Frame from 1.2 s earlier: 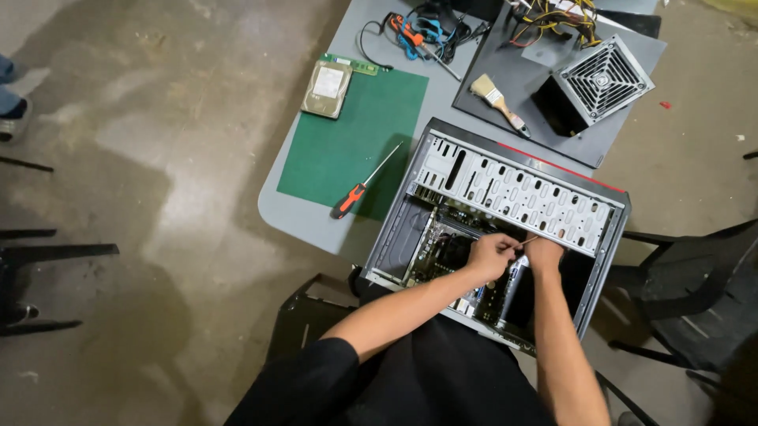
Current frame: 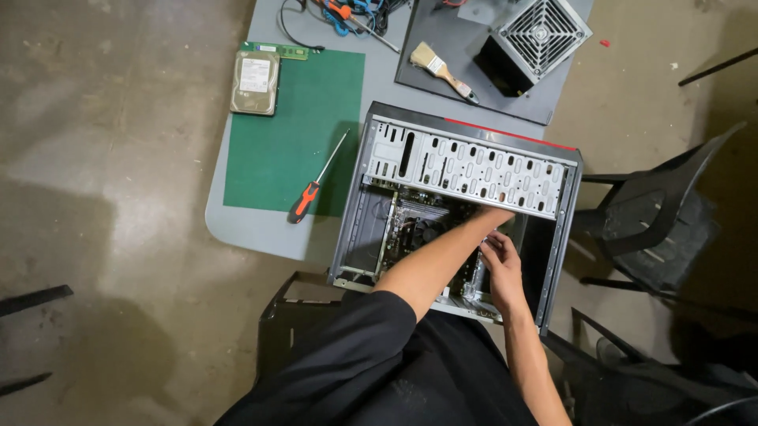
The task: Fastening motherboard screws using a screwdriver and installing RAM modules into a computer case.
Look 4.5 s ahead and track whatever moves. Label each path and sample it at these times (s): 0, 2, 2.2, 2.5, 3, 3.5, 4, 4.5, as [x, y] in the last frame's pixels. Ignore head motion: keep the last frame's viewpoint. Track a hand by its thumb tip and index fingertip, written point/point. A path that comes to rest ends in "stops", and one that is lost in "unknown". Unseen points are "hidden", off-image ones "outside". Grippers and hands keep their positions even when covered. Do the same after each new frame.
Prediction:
green RAM module: [283, 51] [283, 51] [287, 53] [288, 45] [303, 21] [400, 214] [467, 276] [471, 257]
left hand: [527, 195]/[525, 186] [297, 64]/[295, 43] [291, 65]/[298, 49] [294, 50]/[298, 43] [318, 42]/[324, 18] [413, 226]/[413, 204] [476, 291]/[480, 269] [406, 233]/[422, 241]
right hand: [481, 241]/[487, 229] [543, 214]/[538, 220] [496, 230]/[507, 241] [482, 228]/[491, 225] [440, 205]/[446, 192] [434, 229]/[437, 218] [485, 287]/[495, 273] [501, 262]/[501, 244]

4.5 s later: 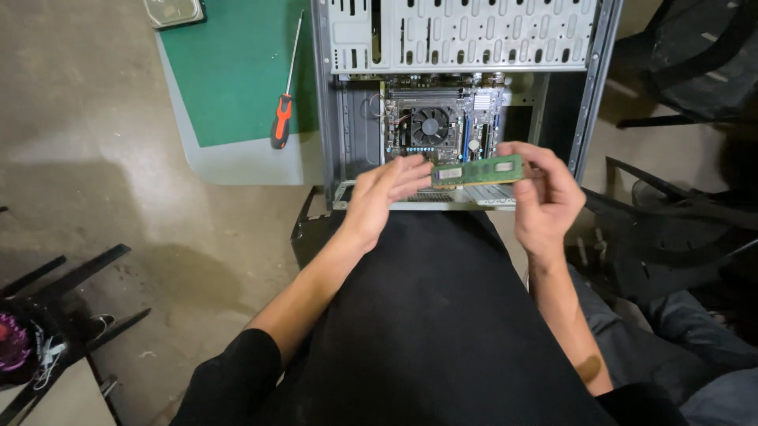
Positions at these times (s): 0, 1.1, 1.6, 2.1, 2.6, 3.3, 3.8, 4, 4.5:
green RAM module: [477, 173] [426, 87] [427, 85] [428, 90] [427, 94] hidden hidden hidden hidden
left hand: [398, 157]/[421, 157] [393, 107]/[385, 85] [401, 114]/[393, 93] [401, 118]/[392, 94] [397, 129]/[389, 101] [398, 126]/[390, 99] [398, 123]/[391, 98] [400, 126]/[392, 101] [399, 119]/[395, 97]
right hand: [513, 174]/[513, 149] [464, 104]/[469, 80] [464, 111]/[467, 87] [463, 122]/[470, 91] [462, 128]/[467, 95] [462, 128]/[468, 97] [463, 128]/[469, 94] [462, 127]/[468, 97] [465, 116]/[465, 91]

